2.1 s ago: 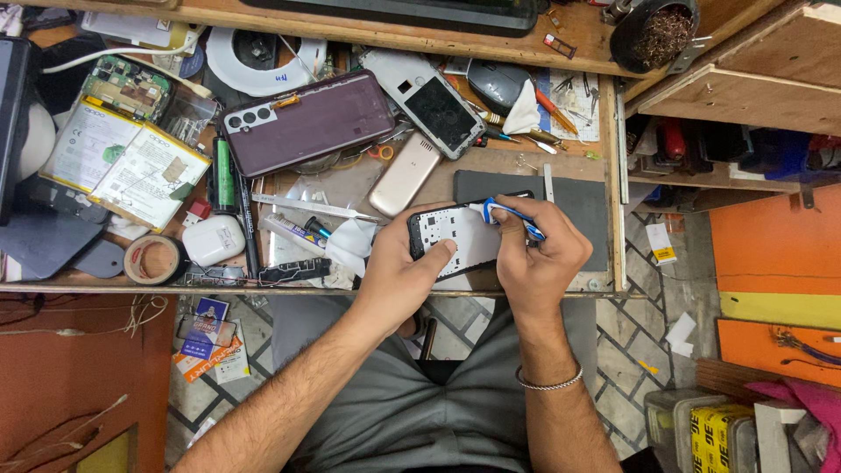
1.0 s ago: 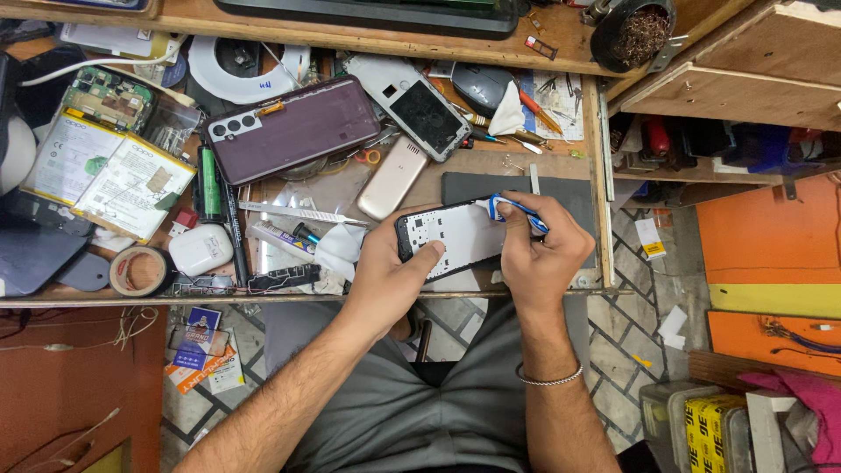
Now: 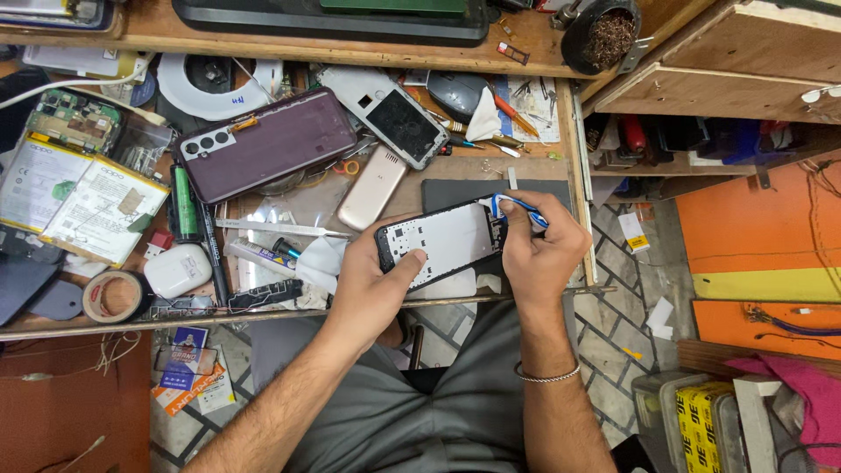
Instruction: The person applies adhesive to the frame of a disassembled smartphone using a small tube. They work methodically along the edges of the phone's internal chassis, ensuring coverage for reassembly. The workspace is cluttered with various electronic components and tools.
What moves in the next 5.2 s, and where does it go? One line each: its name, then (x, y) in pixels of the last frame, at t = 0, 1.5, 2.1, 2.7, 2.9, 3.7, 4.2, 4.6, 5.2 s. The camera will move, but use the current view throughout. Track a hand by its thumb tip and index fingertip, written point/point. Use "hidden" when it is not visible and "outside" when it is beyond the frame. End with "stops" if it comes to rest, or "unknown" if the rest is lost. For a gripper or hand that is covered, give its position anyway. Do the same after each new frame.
black phone chassis with silver inner plate: (438, 243) (442, 244) (443, 243) (443, 244) (442, 244) (440, 242) (471, 242) (459, 279) (445, 268)
blue and white adhesive tube: (519, 210) (534, 207) (535, 206) (542, 204) (543, 204) (543, 209) (591, 199) (514, 173) (493, 239)
left hand: (421, 253)/(421, 226) (423, 253)/(420, 225) (422, 253)/(422, 225) (423, 254)/(422, 225) (422, 255)/(424, 226) (422, 253)/(422, 226) (440, 262)/(435, 224) (456, 293)/(465, 265) (441, 265)/(449, 251)
right hand: (508, 198)/(511, 194) (521, 194)/(525, 189) (523, 193)/(527, 190) (530, 193)/(535, 188) (530, 192)/(535, 188) (536, 201)/(541, 197) (602, 192)/(597, 173) (523, 152)/(504, 143) (474, 236)/(490, 196)

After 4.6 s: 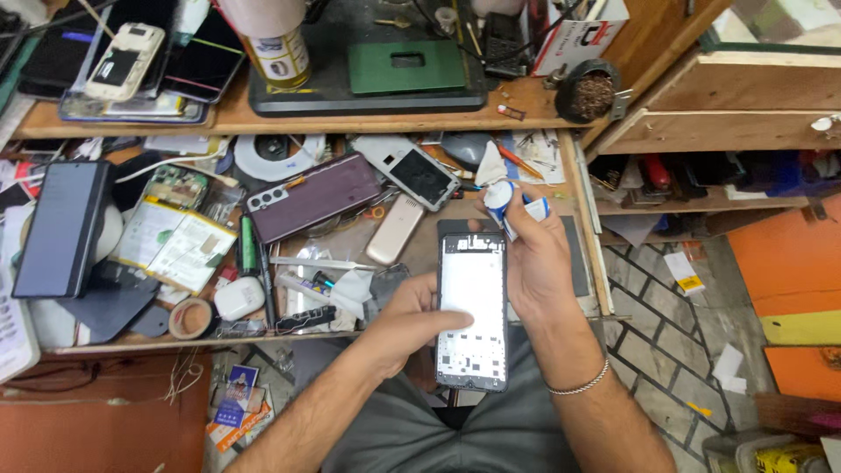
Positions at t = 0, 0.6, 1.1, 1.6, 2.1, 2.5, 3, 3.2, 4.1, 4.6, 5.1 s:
blue and white adhesive tube: (513, 209) (494, 264) (472, 270) (470, 269) (472, 267) (477, 267) (481, 264) (483, 263) (475, 270) (493, 260) (494, 259)
left hand: (469, 317)/(478, 293) (456, 292)/(463, 281) (461, 295)/(467, 286) (460, 298)/(464, 291) stops
right hand: (518, 191)/(503, 185) (479, 263)/(490, 228) (460, 258)/(458, 246) (465, 259)/(459, 246) (468, 258)/(462, 245) (471, 257)/(465, 244) (473, 252)/(471, 241) (475, 251)/(473, 240) (471, 259)/(466, 244) (482, 246)/(484, 235) (484, 247)/(486, 235)

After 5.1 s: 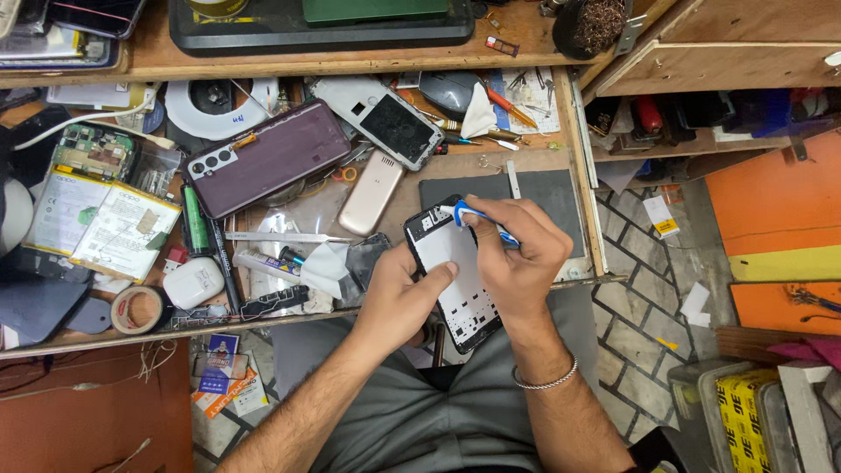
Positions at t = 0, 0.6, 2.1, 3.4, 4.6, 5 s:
black phone chassis with silver inner plate: (453, 273) (454, 275) (454, 277) (446, 246) (434, 244) (437, 238)
blue and white adhesive tube: (485, 222) (496, 220) (503, 218) (579, 234) (485, 259) (430, 265)
left hand: (450, 266)/(456, 260) (450, 267)/(454, 256) (448, 269)/(454, 260) (433, 242)/(419, 217) (413, 269)/(407, 237) (408, 269)/(405, 234)
right hand: (473, 208)/(475, 194) (480, 205)/(485, 192) (490, 202)/(495, 192) (569, 226)/(575, 205) (470, 256)/(467, 232) (412, 259)/(408, 245)

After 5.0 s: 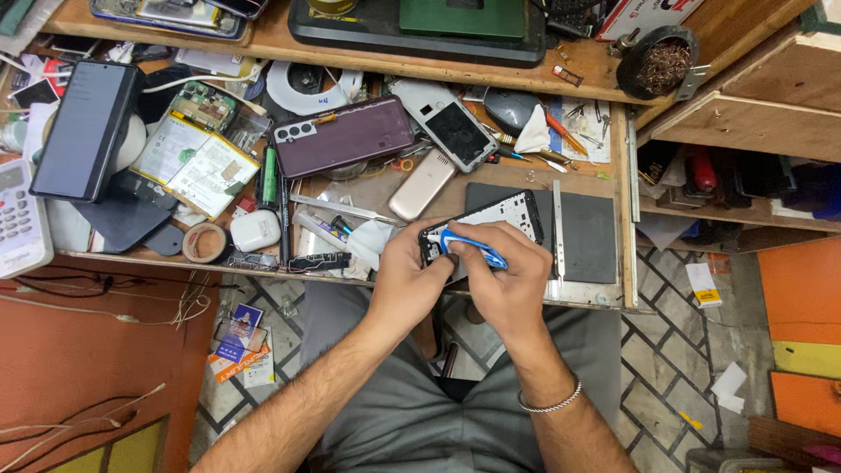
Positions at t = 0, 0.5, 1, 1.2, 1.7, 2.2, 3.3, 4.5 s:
blue and white adhesive tube: (473, 247) (471, 247) (472, 247) (475, 246) (485, 243) (495, 240) (515, 233) (534, 224)
right hand: (458, 239)/(458, 224) (459, 238)/(458, 223) (463, 236)/(461, 222) (467, 235)/(465, 220) (473, 230)/(474, 216) (486, 229)/(485, 215) (506, 224)/(504, 210) (521, 215)/(525, 203)

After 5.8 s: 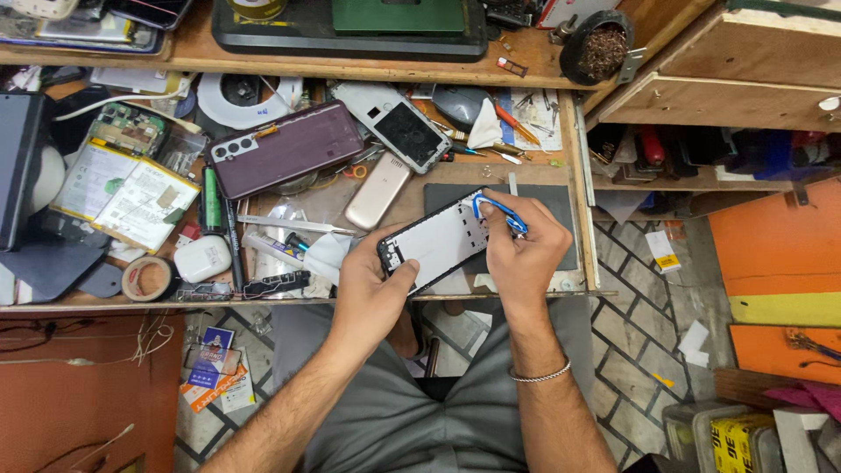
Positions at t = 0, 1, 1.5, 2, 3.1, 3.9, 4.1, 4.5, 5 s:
blue and white adhesive tube: (501, 212) (512, 206) (516, 205) (517, 203) (517, 205) (464, 213) (461, 213) (465, 212) (446, 221)
left hand: (414, 262)/(413, 233) (413, 262)/(411, 232) (413, 264)/(411, 233) (412, 263)/(411, 233) (403, 264)/(402, 232) (401, 255)/(394, 218) stops
right hand: (488, 203)/(490, 191) (499, 198)/(503, 186) (504, 195)/(507, 185) (506, 194)/(510, 185) (508, 196)/(512, 189) (451, 207)/(454, 196) (448, 205)/(451, 194) (451, 204)/(452, 192) (431, 213)/(433, 202)

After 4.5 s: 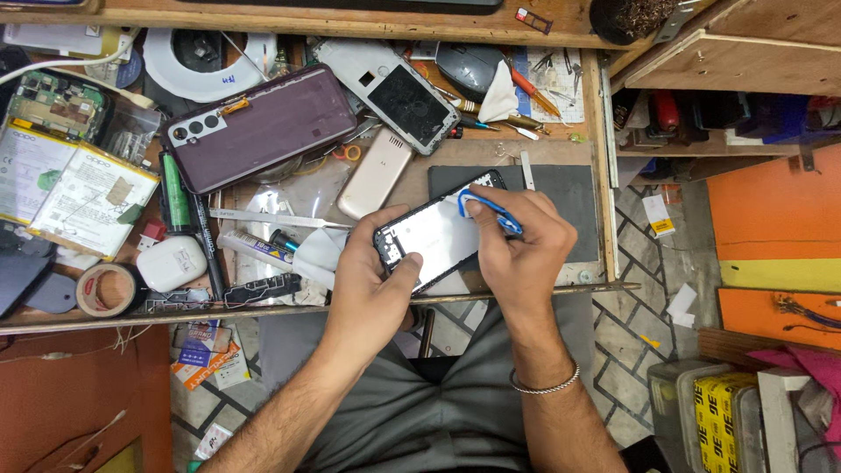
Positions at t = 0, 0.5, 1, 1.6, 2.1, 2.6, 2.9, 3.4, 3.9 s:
blue and white adhesive tube: (491, 210) (472, 223) (454, 235) (449, 238) (458, 233) (474, 224) (486, 220) (495, 213) (503, 209)
right hand: (475, 200)/(478, 187) (453, 213)/(456, 200) (442, 226)/(437, 211) (435, 228)/(432, 213) (446, 223)/(443, 208) (455, 216)/(460, 201) (471, 209)/(473, 195) (478, 204)/(483, 193) (484, 199)/(492, 186)

